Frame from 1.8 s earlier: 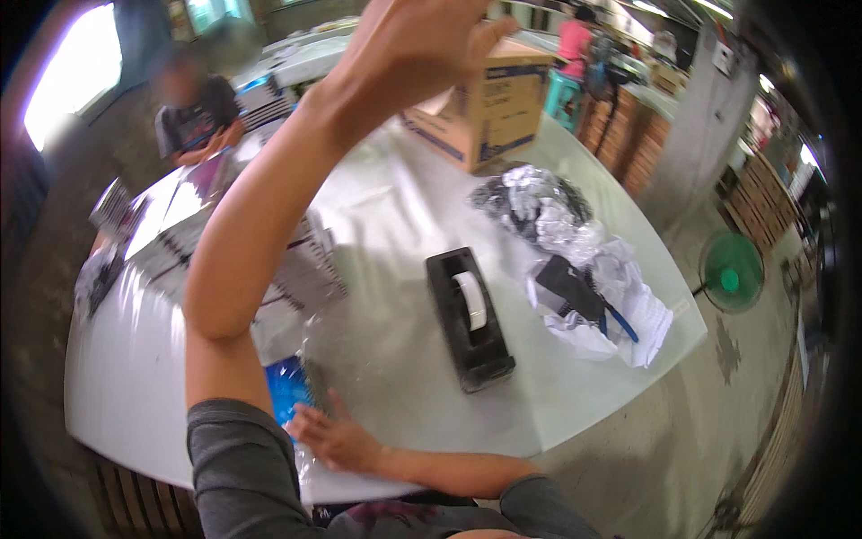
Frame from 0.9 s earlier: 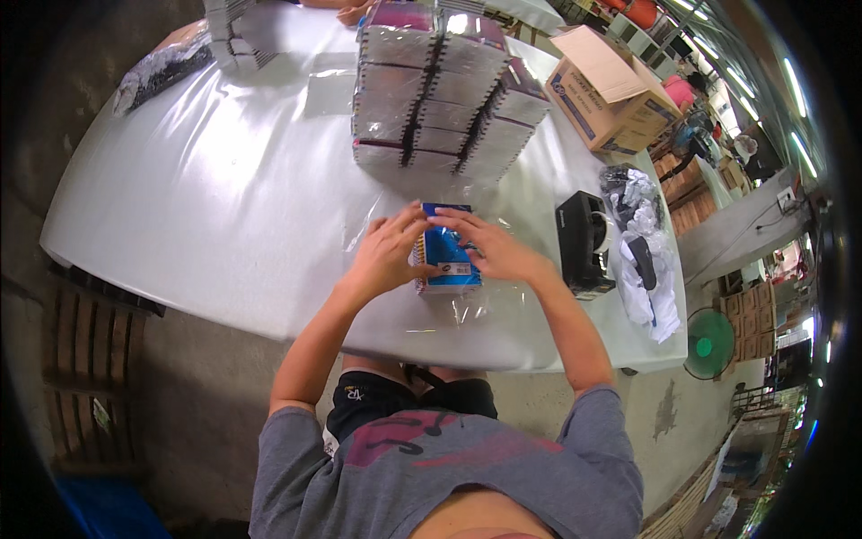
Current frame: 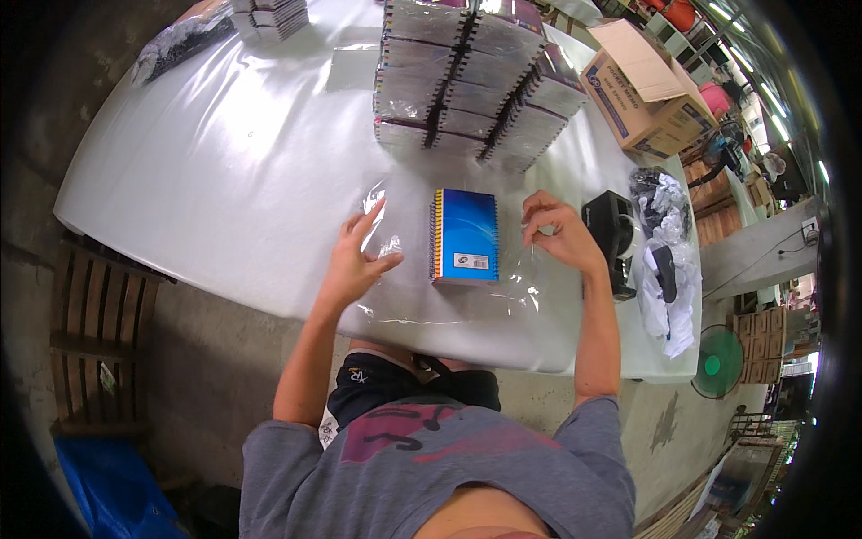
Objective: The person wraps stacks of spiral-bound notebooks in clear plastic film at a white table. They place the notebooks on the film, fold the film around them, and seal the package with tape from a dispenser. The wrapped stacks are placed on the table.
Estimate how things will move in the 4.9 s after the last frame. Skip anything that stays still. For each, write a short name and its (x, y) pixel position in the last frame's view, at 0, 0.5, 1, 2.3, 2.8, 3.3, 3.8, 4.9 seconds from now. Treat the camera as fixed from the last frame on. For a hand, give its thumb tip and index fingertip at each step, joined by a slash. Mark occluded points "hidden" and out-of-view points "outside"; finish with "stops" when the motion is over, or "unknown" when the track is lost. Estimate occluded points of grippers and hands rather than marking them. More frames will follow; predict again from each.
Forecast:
clear plastic film sheet: (451, 252) (461, 248) (472, 247) (467, 249) (470, 252) (466, 250) stops
left hand: (403, 263)/(384, 204) (402, 266)/(405, 195) (470, 277)/(468, 196) (475, 276)/(475, 222) (481, 280)/(479, 224) (466, 221)/(459, 192) (448, 235)/(453, 206) (454, 233)/(453, 207)
right hand: (531, 240)/(522, 237) (523, 250)/(515, 242) (487, 248)/(481, 240) (492, 238)/(485, 232) (479, 244)/(476, 236) (466, 245)/(445, 179) (462, 274)/(438, 187) (629, 274)/(621, 277)

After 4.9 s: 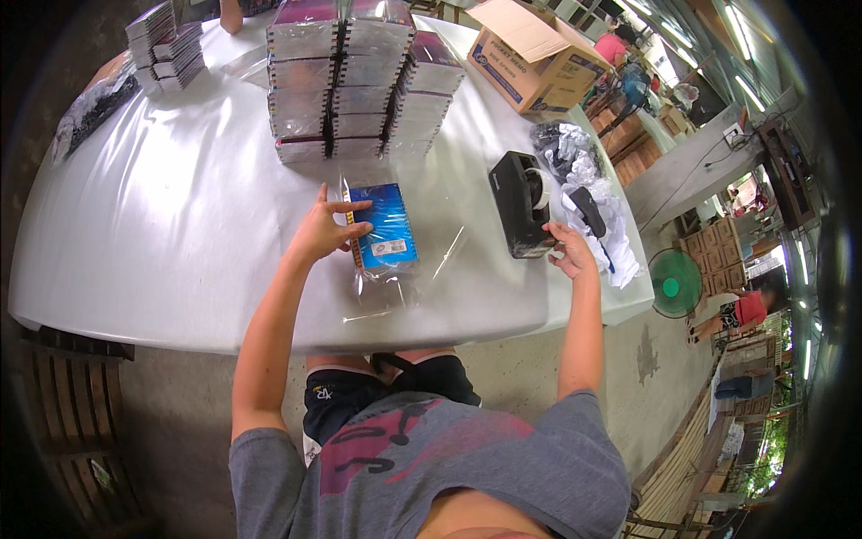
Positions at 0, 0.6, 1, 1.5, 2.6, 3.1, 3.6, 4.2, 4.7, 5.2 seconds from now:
stack of blue spiral notebooks: (382, 228) (382, 228) (381, 228) (386, 230) (388, 223) (393, 233) (389, 226) (391, 237) (398, 269) (403, 275)
clear plastic film sheet: (382, 237) (383, 239) (383, 239) (387, 237) (387, 220) (393, 224) (389, 219) (390, 228) (401, 262) (402, 272)
left hand: (369, 228)/(364, 205) (368, 228)/(365, 203) (371, 230)/(368, 204) (372, 231)/(369, 200) (407, 270)/(333, 191) (420, 276)/(354, 201) (409, 273)/(349, 186) (384, 287)/(336, 210) (385, 310)/(351, 243) (324, 301)/(313, 222)
right hand: (551, 222)/(545, 228) (556, 250)/(554, 249) (513, 224)/(519, 197) (361, 223)/(368, 156) (388, 253)/(435, 175) (382, 260)/(406, 195) (384, 261)/(416, 185) (444, 233)/(428, 208) (440, 287)/(435, 246) (483, 303)/(464, 228)

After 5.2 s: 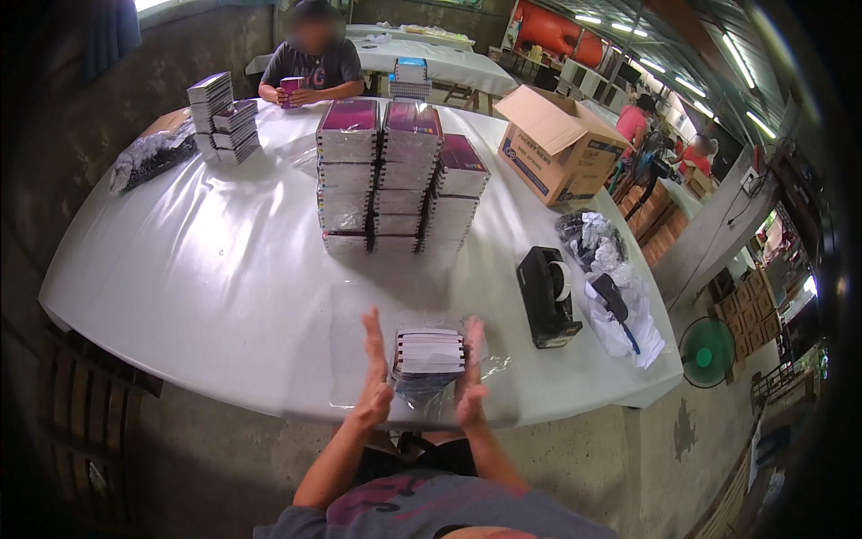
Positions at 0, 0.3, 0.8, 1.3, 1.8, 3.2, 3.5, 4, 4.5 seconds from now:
clear plastic film sheet: (428, 358) (424, 364) (428, 340) stops
left hand: (356, 377)/(352, 309) (376, 380)/(362, 316) (429, 387)/(382, 304) (416, 391)/(406, 339) (405, 382)/(427, 348) (421, 291)/(433, 292) (393, 251)/(397, 238) (407, 392)/(427, 339) (387, 383)/(428, 345)
right hand: (498, 388)/(487, 321) (473, 378)/(463, 330) (464, 362)/(457, 305) (439, 386)/(471, 331) (449, 375)/(484, 328) (441, 379)/(433, 343) (442, 378)/(434, 342) (470, 369)/(476, 332) (574, 310)/(568, 322)

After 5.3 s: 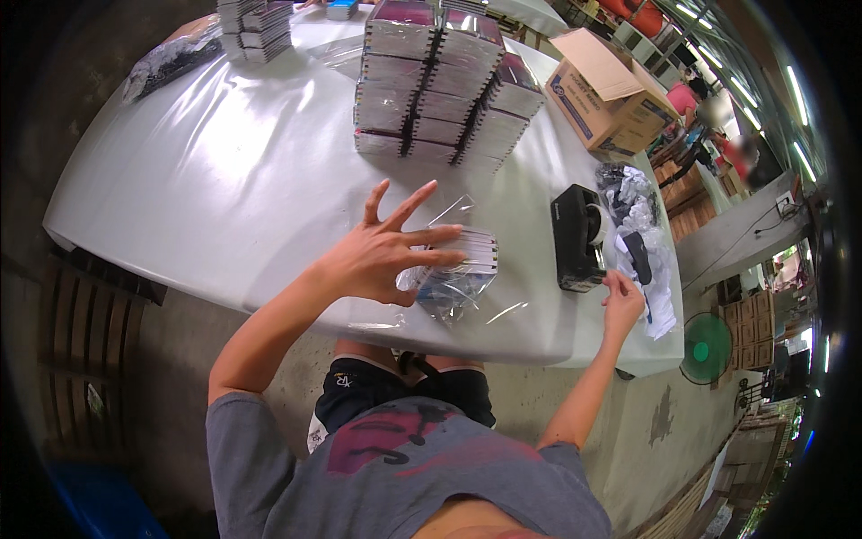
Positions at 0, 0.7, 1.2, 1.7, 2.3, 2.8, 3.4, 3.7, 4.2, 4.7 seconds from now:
right hand: (607, 275)/(611, 269) (457, 238)/(467, 169) (470, 241)/(476, 167) (476, 274)/(476, 257) (479, 253)/(480, 245) (469, 234)/(490, 193) (460, 240)/(459, 231) (461, 233)/(462, 233) (463, 235)/(462, 229) (466, 242)/(466, 231)

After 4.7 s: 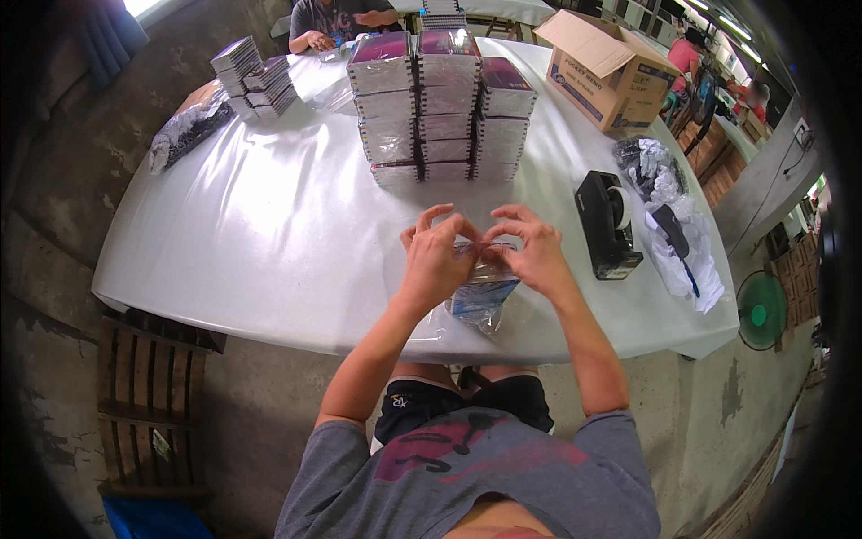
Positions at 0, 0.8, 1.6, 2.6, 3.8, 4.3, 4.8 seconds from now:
stack of blue spiral notebooks: (482, 282) (482, 277) (484, 272) (485, 274) (483, 274) (491, 274) (492, 252)
clear plastic film sheet: (482, 283) (482, 279) (484, 274) (485, 278) (483, 274) (491, 274) (499, 254)
left hand: (476, 250)/(472, 222) (478, 285)/(489, 266) (476, 289)/(487, 272) (475, 294)/(490, 273) (473, 305)/(492, 262) (480, 313)/(491, 257) (482, 273)/(422, 176)
right hand: (490, 252)/(488, 242) (515, 304)/(499, 283) (629, 230)/(625, 245) (653, 290)/(652, 288) (493, 274)/(474, 292) (485, 294)/(480, 312) (437, 355)/(435, 320)

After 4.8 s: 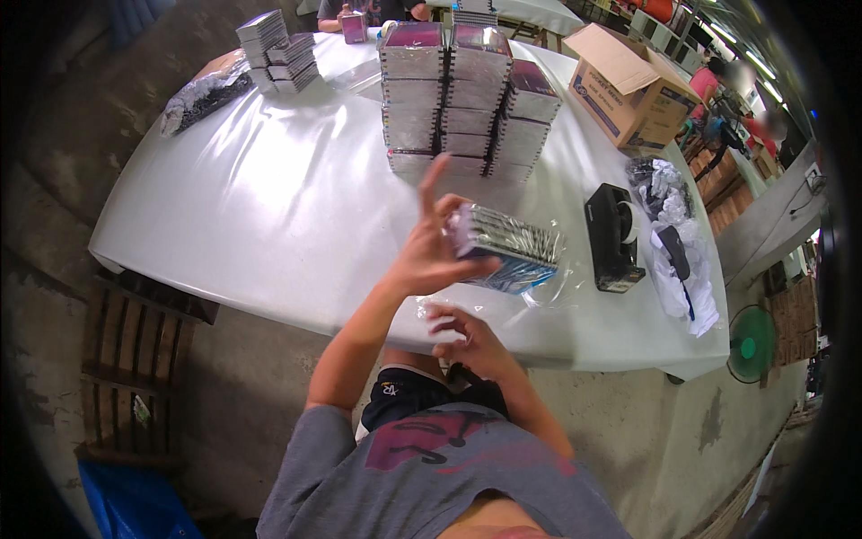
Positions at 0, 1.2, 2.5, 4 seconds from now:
stack of blue spiral notebooks: (505, 249) (495, 275) (495, 275) (496, 285)
clear plastic film sheet: (512, 252) (489, 259) (506, 267) (496, 276)
left hand: (493, 269)/(445, 166) (459, 219)/(461, 171) (467, 320)/(441, 220) (474, 326)/(472, 258)
right hand: (436, 346)/(437, 311) (542, 233)/(557, 181) (568, 307)/(562, 246) (501, 326)/(508, 278)

